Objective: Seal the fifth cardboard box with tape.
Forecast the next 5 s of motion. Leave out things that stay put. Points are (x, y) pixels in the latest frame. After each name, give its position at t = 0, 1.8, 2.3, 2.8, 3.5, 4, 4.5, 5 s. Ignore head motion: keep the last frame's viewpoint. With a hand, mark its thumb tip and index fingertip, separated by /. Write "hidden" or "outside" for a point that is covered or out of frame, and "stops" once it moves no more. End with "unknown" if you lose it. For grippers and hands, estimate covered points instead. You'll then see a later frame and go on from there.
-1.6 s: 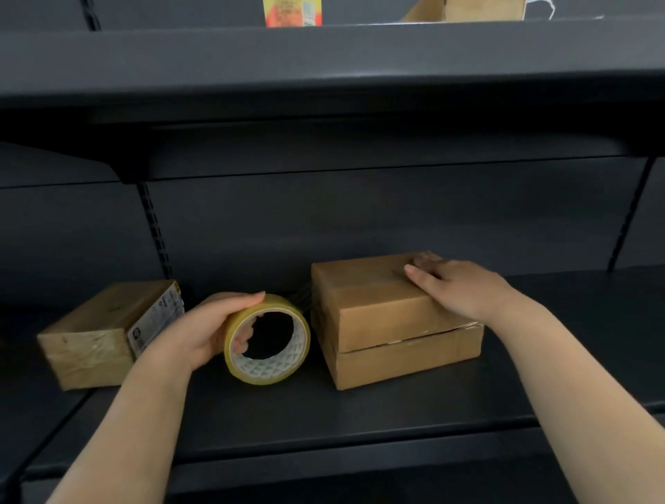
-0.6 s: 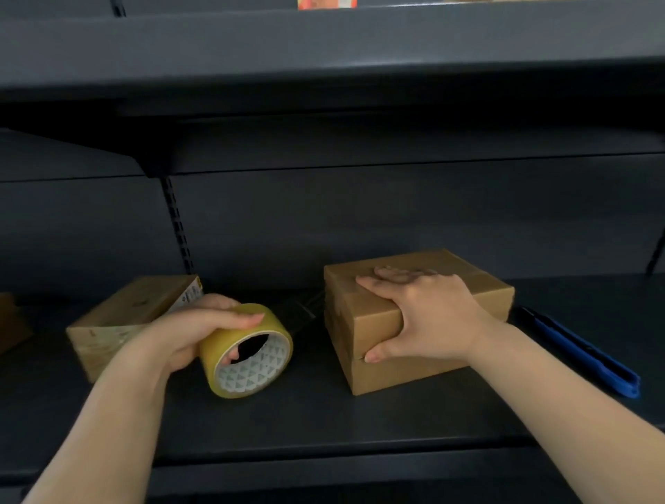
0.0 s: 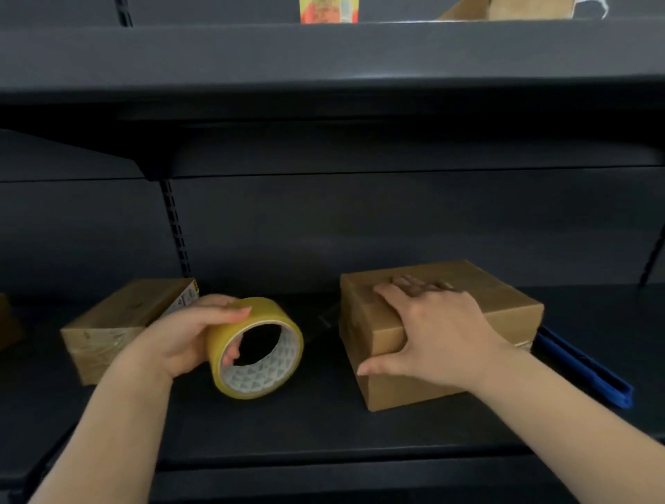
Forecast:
brown cardboard box with shipping label: (434, 333) (416, 350) (433, 321) (453, 303) (485, 309) (474, 307) (484, 307) (480, 285)
yellowish roll of clear tape: (256, 348) hidden (264, 300) (275, 307) (376, 324) (379, 330) (386, 320) (330, 316)
right hand: (353, 370)/(367, 276) (378, 440)/(373, 302) (388, 393)/(418, 254) (405, 324)/(459, 211) (484, 244)/(535, 211) (435, 211)/(423, 206) (444, 242)/(457, 246) (488, 210)/(477, 225)

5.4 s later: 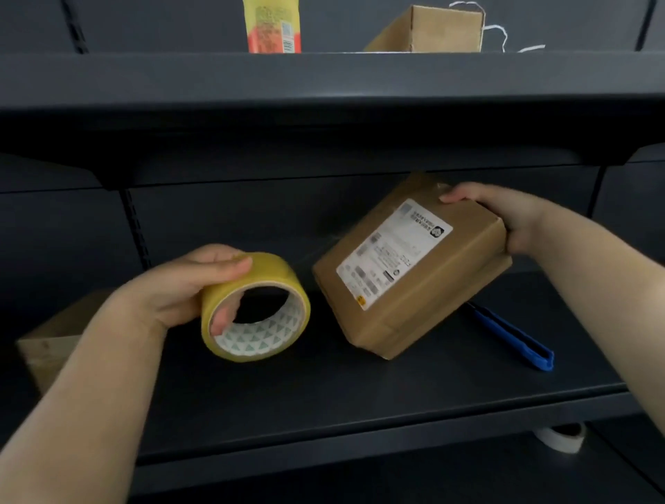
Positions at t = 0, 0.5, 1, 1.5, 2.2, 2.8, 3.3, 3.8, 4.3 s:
brown cardboard box with shipping label: (414, 266) (413, 299) (395, 325) (388, 327) (381, 326) (374, 348) (345, 286) (363, 278) (375, 287)
yellowish roll of clear tape: (256, 308) (236, 318) (243, 340) (242, 351) (234, 359) (190, 370) (224, 279) (238, 279) (283, 307)
left hand: (253, 268)/(264, 300) (241, 299)/(239, 311) (267, 327)/(253, 330) (262, 339)/(249, 341) (247, 343)/(242, 352) (195, 344)/(204, 362) (209, 253)/(212, 267) (228, 240)/(252, 257) (286, 260)/(284, 288)
right hand: (439, 200)/(433, 211) (457, 245)/(443, 262) (433, 271)/(435, 285) (362, 279)/(356, 270) (322, 385)/(313, 298) (330, 455)/(279, 349) (315, 341)/(317, 240) (335, 298)/(360, 205) (364, 261)/(403, 202)

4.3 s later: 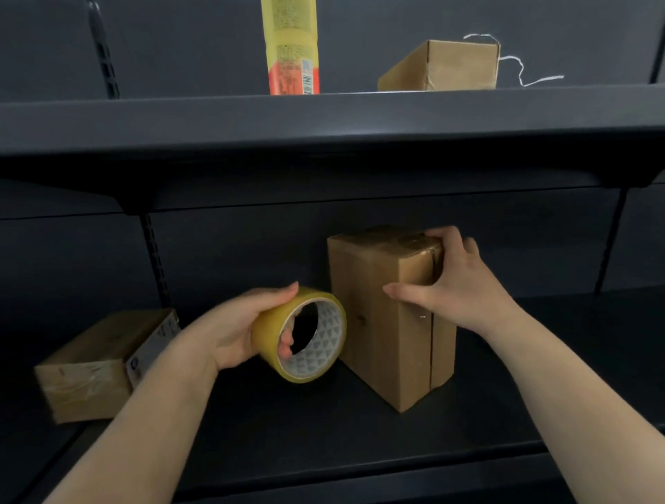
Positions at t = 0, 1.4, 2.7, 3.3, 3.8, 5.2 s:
brown cardboard box with shipping label: (393, 315) (396, 315) (428, 312) (418, 350) (418, 347) (372, 320)
yellowish roll of clear tape: (299, 336) (297, 366) (247, 370) (273, 385) (275, 390) (363, 426)
left hand: (303, 287)/(300, 316) (304, 369)/(303, 362) (263, 356)/(256, 354) (294, 361)/(280, 376) (296, 371)/(299, 339) (376, 363)/(374, 317)
right hand: (382, 289)/(420, 227) (352, 266)/(379, 245) (462, 248)/(471, 259) (446, 294)/(464, 304) (339, 352)/(331, 305) (464, 300)/(466, 285)

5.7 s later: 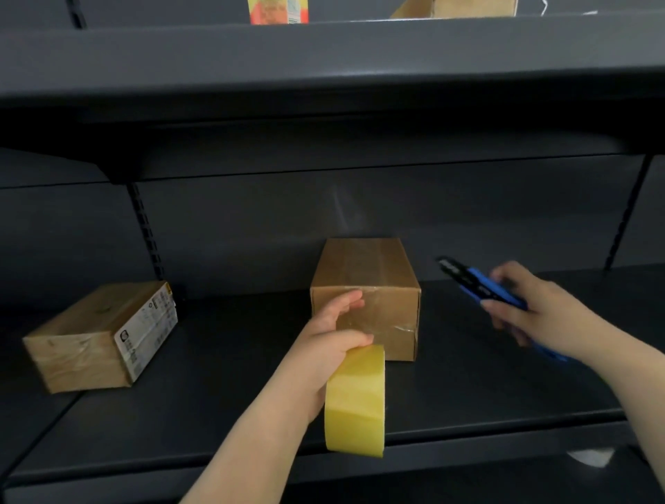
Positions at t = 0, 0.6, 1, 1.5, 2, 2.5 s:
yellowish roll of clear tape: (355, 400) (355, 399) (354, 399) (342, 409) (265, 387) (266, 348)
blue utility knife: (501, 301) (494, 304) (523, 359) (540, 361) (565, 363) (565, 363)
left hand: (371, 336)/(367, 286) (369, 338)/(370, 286) (367, 337)/(370, 286) (353, 348)/(364, 294) (269, 331)/(272, 287) (261, 298)/(254, 264)
right hand: (479, 306)/(485, 289) (498, 313)/(483, 319) (475, 325)/(481, 310) (362, 318)/(346, 266) (354, 303)/(353, 275) (355, 312)/(351, 273)

